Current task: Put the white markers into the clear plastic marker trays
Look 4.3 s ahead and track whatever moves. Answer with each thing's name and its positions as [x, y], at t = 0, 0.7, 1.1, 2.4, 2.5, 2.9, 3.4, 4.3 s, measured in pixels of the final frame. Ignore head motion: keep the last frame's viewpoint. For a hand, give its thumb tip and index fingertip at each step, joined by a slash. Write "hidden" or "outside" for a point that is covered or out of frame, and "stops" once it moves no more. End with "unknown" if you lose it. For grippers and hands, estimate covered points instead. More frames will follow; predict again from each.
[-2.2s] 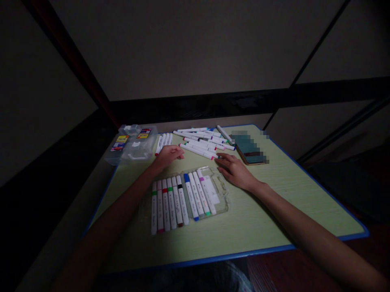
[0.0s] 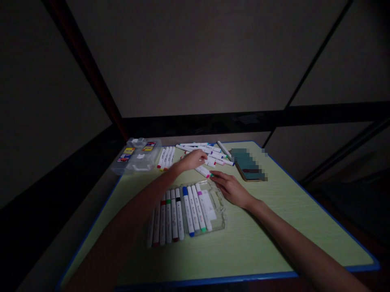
white marker with black cap: hidden [201, 162] [199, 165] [206, 177] [205, 176] [203, 176] [205, 179] [205, 184]
white marker with pink cap: [200, 170] [190, 167] [187, 167] hidden hidden hidden hidden hidden
white marker with green cap: [204, 168] [194, 165] [191, 165] hidden hidden hidden hidden hidden
left hand: [203, 161]/[207, 161] [201, 163]/[205, 165] [199, 162]/[202, 165] [206, 172]/[200, 156] [204, 170]/[199, 156] [203, 169]/[196, 152] [205, 174]/[200, 160] [207, 177]/[204, 167]
right hand: [217, 184]/[208, 178] [217, 185]/[209, 179] [218, 185]/[209, 179] [218, 186]/[209, 180] [220, 185]/[210, 180] [213, 205]/[207, 193] [212, 207]/[208, 202] [208, 215]/[206, 210]

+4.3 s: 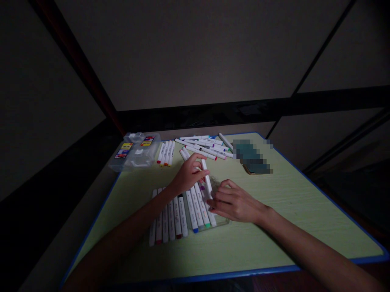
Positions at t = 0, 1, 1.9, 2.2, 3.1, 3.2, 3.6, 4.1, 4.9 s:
left hand: [209, 172]/[206, 161] [203, 164]/[198, 164] [201, 165]/[194, 165] [200, 164]/[193, 165] [196, 155]/[196, 154] [197, 155]/[196, 156] [196, 158]/[196, 155] [198, 160]/[198, 156] [200, 164]/[200, 160]
right hand: [212, 210]/[209, 205] [212, 209]/[206, 205] [212, 209]/[208, 205] [212, 207]/[208, 205] [217, 203]/[211, 196] [217, 203]/[212, 199] [218, 205]/[214, 200] [216, 205]/[213, 206] [213, 208]/[209, 206]

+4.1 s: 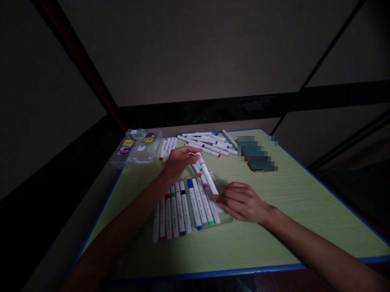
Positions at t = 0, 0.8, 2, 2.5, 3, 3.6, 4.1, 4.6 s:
white marker with black cap: [208, 176] [207, 179] [209, 178] [206, 175] [210, 180] [210, 190] [212, 191] [214, 189]
left hand: [201, 157]/[201, 153] [204, 161]/[204, 157] [203, 158]/[202, 155] [202, 155]/[197, 151] [207, 160]/[202, 155] [206, 168]/[205, 172] [205, 172]/[209, 171] [204, 168]/[207, 170]
right hand: [220, 202]/[217, 204] [216, 205]/[212, 204] [219, 207]/[215, 205] [227, 209]/[217, 206] [220, 211]/[216, 210] [223, 224]/[220, 224] [220, 221]/[219, 221] [227, 219]/[223, 214]

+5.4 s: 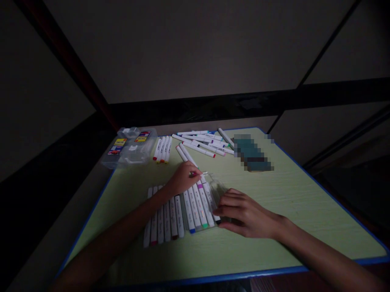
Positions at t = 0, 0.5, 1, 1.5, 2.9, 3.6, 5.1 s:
left hand: [199, 176]/[202, 177] [201, 179]/[202, 176] [204, 181]/[202, 177] stops

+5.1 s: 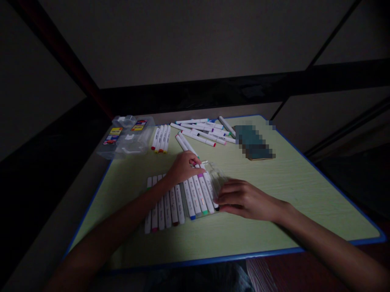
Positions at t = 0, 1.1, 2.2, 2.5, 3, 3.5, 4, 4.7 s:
left hand: [202, 171]/[200, 166] [191, 167]/[194, 168] [188, 160]/[194, 163] [189, 163]/[196, 167] [196, 168]/[201, 167] [199, 171]/[202, 168] [198, 166]/[201, 168] [196, 175]/[203, 174]
right hand: [220, 212]/[214, 208] [220, 213]/[213, 209] [220, 213]/[212, 208] [220, 212]/[212, 207] [223, 221]/[210, 203] stops

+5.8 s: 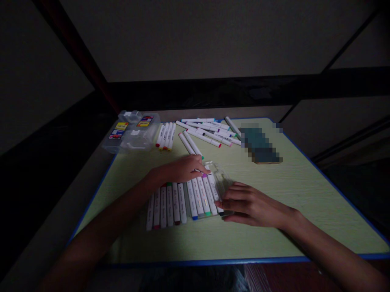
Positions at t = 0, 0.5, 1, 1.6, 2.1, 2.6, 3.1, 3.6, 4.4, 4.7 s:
white marker with pink cap: [188, 148] [188, 148] [188, 148] [188, 148] [188, 148] [188, 148] [188, 148] [189, 150] [172, 139] [172, 135]
white marker with green cap: [193, 144] [193, 144] [193, 144] [193, 144] [193, 144] [193, 144] [193, 144] [194, 147] [178, 137] [177, 133]
left hand: [204, 175]/[211, 176] [204, 174]/[210, 175] [204, 173]/[210, 174] [202, 168]/[205, 172] [195, 154]/[201, 159] [211, 137]/[215, 128] [205, 139]/[209, 133] [199, 153]/[199, 151] [184, 142]/[184, 147] [193, 141]/[200, 137]
right hand: [225, 221]/[215, 208] [225, 221]/[216, 208] [225, 220]/[215, 206] [231, 191]/[234, 198] [232, 185]/[235, 193] [231, 182]/[233, 189] stops

